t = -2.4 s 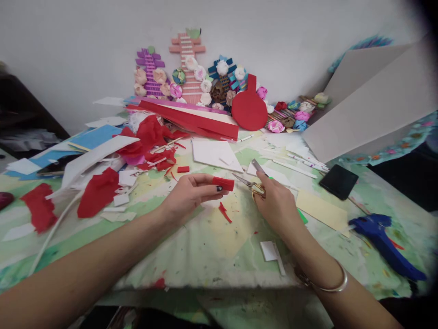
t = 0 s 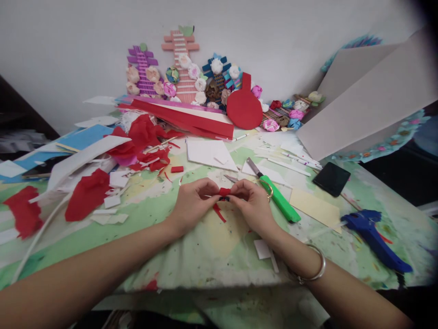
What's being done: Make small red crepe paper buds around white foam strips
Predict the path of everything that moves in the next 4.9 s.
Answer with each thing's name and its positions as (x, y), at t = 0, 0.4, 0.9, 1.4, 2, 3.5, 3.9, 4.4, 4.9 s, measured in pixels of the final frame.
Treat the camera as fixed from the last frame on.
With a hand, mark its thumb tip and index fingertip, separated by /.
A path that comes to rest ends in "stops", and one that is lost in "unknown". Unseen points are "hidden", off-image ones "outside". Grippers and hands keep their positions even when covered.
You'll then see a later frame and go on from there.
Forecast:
right hand: (229, 197)/(232, 195) (230, 197)/(230, 196) (230, 197)/(229, 199) (230, 197)/(228, 200) (231, 198)/(226, 199) (228, 201)/(224, 200) (226, 201)/(224, 200) (227, 200)/(227, 199) (227, 200)/(227, 199)

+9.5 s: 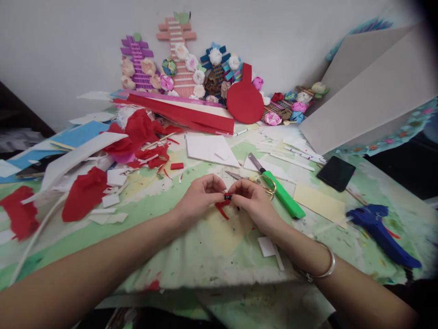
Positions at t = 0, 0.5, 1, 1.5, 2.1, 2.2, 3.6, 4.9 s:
left hand: (228, 199)/(224, 191) (224, 198)/(224, 192) (227, 199)/(226, 194) (225, 195)/(229, 200) (224, 198)/(229, 199) (224, 198)/(229, 200) (225, 199)/(225, 203) (225, 201)/(224, 191)

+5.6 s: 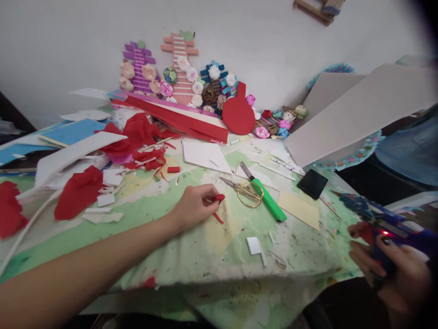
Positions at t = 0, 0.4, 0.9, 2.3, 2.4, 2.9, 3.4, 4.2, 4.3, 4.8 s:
small red crepe paper piece around foam strip: (220, 197) (223, 199) (224, 203) (225, 203) (225, 203) (224, 198) (225, 198) (226, 204) stops
blue hot glue gun: (391, 232) (282, 234) (266, 230) (270, 232) (270, 232) (322, 227) (341, 225) (326, 220) stops
left hand: (217, 203)/(221, 203) (218, 204)/(223, 204) (220, 207)/(225, 207) (222, 207)/(227, 207) (222, 208)/(227, 207) (222, 203)/(224, 203) (223, 204)/(227, 200) (223, 207)/(230, 205) stops
right hand: (372, 235)/(361, 229) (270, 239)/(261, 253) (254, 236)/(248, 252) (257, 239)/(262, 269) (257, 238)/(262, 270) (300, 227)/(304, 231) (334, 228)/(339, 226) (239, 203)/(232, 203) stops

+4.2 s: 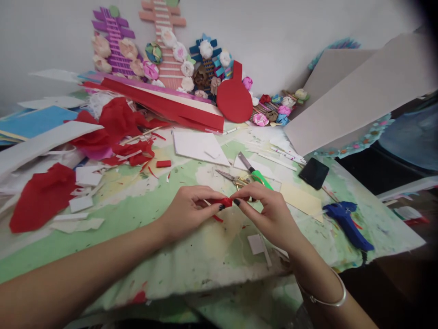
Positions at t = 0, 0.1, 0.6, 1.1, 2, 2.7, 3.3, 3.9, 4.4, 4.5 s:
small red crepe paper piece around foam strip: (226, 202) (226, 203) (226, 203) (225, 204) (225, 200) (225, 204) (225, 208) stops
left hand: (222, 206)/(230, 203) (222, 206)/(231, 205) (221, 206)/(229, 205) (221, 207)/(228, 207) (222, 204)/(228, 202) (221, 205)/(230, 208) (219, 207)/(228, 210) stops
right hand: (240, 201)/(232, 202) (240, 202)/(231, 202) (237, 202)/(232, 205) (237, 202)/(231, 206) (242, 203)/(232, 203) (231, 203)/(231, 206) (229, 208)/(230, 209) stops

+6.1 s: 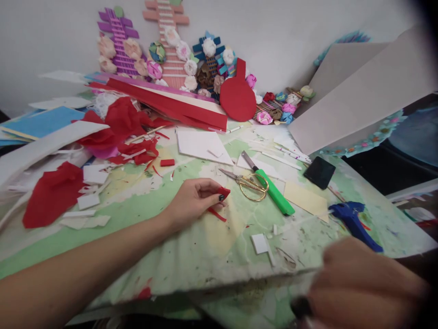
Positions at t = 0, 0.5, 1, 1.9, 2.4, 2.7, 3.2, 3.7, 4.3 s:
small red crepe paper piece around foam strip: (224, 193) (224, 193) (226, 192) (223, 189) (222, 188) (220, 188) stops
left hand: (225, 197)/(226, 195) (224, 198)/(226, 196) (224, 195)/(227, 191) (224, 195)/(225, 191) (225, 194)/(225, 190) (225, 194)/(225, 191) (224, 194)/(225, 191) (225, 191)/(224, 186) (226, 191)/(225, 186)

